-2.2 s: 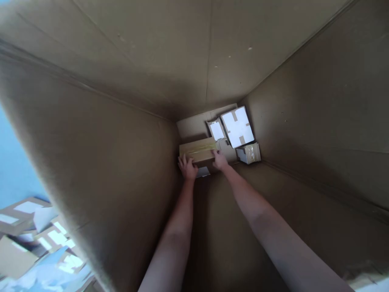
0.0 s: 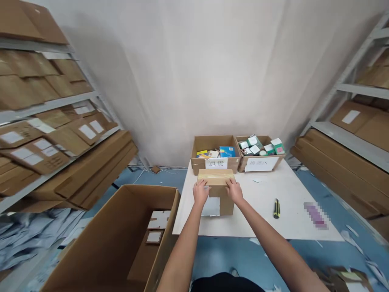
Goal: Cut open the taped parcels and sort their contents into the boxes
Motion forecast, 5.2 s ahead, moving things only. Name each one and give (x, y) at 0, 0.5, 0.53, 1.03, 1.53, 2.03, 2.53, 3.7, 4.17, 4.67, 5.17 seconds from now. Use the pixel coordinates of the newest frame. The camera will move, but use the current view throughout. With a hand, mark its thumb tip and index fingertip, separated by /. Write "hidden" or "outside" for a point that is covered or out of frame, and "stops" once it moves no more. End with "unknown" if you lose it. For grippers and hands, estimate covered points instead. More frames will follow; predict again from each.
taped brown cardboard parcel: (216, 191) (222, 194) (222, 193) (223, 193) (227, 186) (229, 190) stops
yellow and black utility knife: (277, 208) (277, 208) (277, 208) (277, 208) (277, 208) (277, 208) (277, 208) hidden (231, 173) (224, 175) (224, 176)
left hand: (209, 189)/(208, 181) (215, 192)/(213, 190) (215, 191)/(212, 188) (216, 179)/(212, 171) (227, 191)/(217, 175) (230, 207)/(225, 195) (225, 202)/(221, 183) (229, 206)/(220, 183) (231, 206)/(223, 183) (234, 204)/(224, 184) (230, 204)/(225, 183)
right hand: (229, 188)/(225, 182) (233, 185)/(233, 177) (232, 186)/(233, 178) (228, 185)/(232, 175) (234, 183)/(243, 176) (239, 197)/(242, 195) (259, 190)/(257, 179) unknown

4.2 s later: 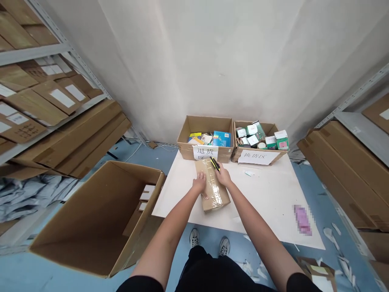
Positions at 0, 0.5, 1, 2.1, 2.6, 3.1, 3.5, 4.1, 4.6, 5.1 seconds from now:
yellow and black utility knife: (216, 165) (208, 166) (208, 168) (222, 211) (236, 207) (266, 214) (253, 201) (252, 203) (251, 210) (248, 215)
left hand: (209, 200)/(207, 174) (213, 199)/(208, 174) (208, 198)/(208, 174) (202, 198)/(206, 174) (215, 199)/(205, 179) (223, 200)/(208, 182) (228, 200)/(210, 184) stops
right hand: (216, 170)/(216, 162) (209, 172)/(209, 163) (205, 173)/(206, 165) (226, 220)/(222, 209) (237, 212)/(232, 200) (268, 214)/(261, 206) (251, 196)/(249, 192) (249, 198)/(248, 194) (249, 203)/(247, 200) (247, 207)/(246, 205)

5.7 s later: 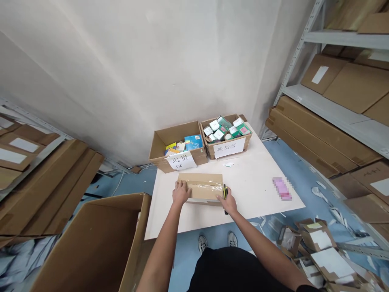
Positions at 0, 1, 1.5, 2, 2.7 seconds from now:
taped brown cardboard parcel: (200, 189) (186, 188) (176, 194) (179, 192) (179, 193)
yellow and black utility knife: (225, 195) (202, 182) (205, 186) (210, 194) (210, 201)
left hand: (190, 189)/(186, 183) (183, 205)/(180, 199) (186, 199)/(184, 187) (191, 195)/(186, 185) (192, 196)/(187, 186)
right hand: (219, 196)/(227, 188) (195, 188)/(203, 176) (203, 181)/(203, 181) (205, 189)/(206, 190) (203, 197)/(206, 197)

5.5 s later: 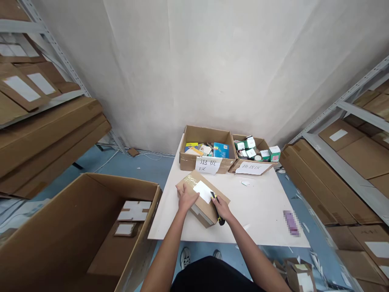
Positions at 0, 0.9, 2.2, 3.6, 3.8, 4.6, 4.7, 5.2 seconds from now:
taped brown cardboard parcel: (203, 199) (200, 202) (200, 202) (202, 199) (204, 198) (222, 196) stops
yellow and black utility knife: hidden (195, 177) (201, 185) (226, 217) (228, 212) (253, 203) (254, 205) (249, 205)
left hand: (195, 193)/(182, 184) (196, 196)/(190, 178) (195, 195)/(189, 177) (200, 192)/(189, 178) (201, 192)/(190, 180) (226, 195)/(217, 187) (228, 193)/(220, 184) unknown

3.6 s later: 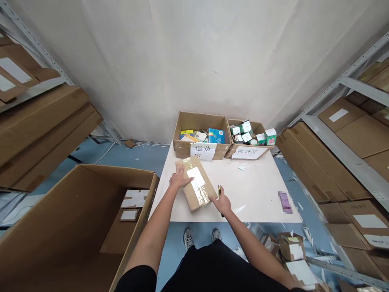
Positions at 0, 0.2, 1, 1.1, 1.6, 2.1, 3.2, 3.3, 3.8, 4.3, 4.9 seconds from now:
taped brown cardboard parcel: (196, 184) (199, 183) (216, 180) (215, 180) (215, 181) (215, 181) (216, 182) (215, 182) (216, 194) (219, 187) (221, 186)
yellow and black utility knife: (221, 200) (223, 195) (248, 186) (249, 188) (244, 188) (245, 191) (239, 196) (237, 195) (235, 185) (238, 172) (254, 199)
left hand: (194, 178)/(184, 165) (195, 177)/(184, 166) (220, 179)/(211, 172) (222, 178)/(215, 170) unknown
right hand: (213, 197)/(221, 187) (215, 191)/(221, 181) (244, 180)/(243, 182) (244, 181)/(244, 184) (240, 182)/(239, 183) (240, 185)/(239, 187) (234, 189)/(237, 189) (231, 188)/(234, 189) (228, 180)/(232, 180) (233, 176)/(237, 171) (252, 194)/(250, 188)

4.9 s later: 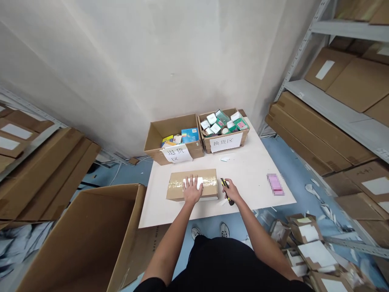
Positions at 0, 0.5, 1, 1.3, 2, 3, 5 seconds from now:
taped brown cardboard parcel: (192, 185) (193, 185) (193, 185) (193, 184) (189, 186) (182, 186) (184, 188)
yellow and black utility knife: (227, 191) (224, 187) (225, 194) (226, 188) (233, 200) (234, 186) (234, 186)
left hand: (201, 184)/(196, 175) (202, 183)/(196, 175) (202, 183)/(196, 174) (202, 184)/(196, 175) (197, 184)/(191, 176) (180, 187)/(177, 178) (172, 184)/(175, 187)
right hand: (224, 186)/(223, 181) (220, 184)/(219, 179) (220, 191)/(220, 186) (222, 185)/(223, 180) (231, 195)/(235, 195) (194, 184)/(202, 175) (191, 180)/(195, 168)

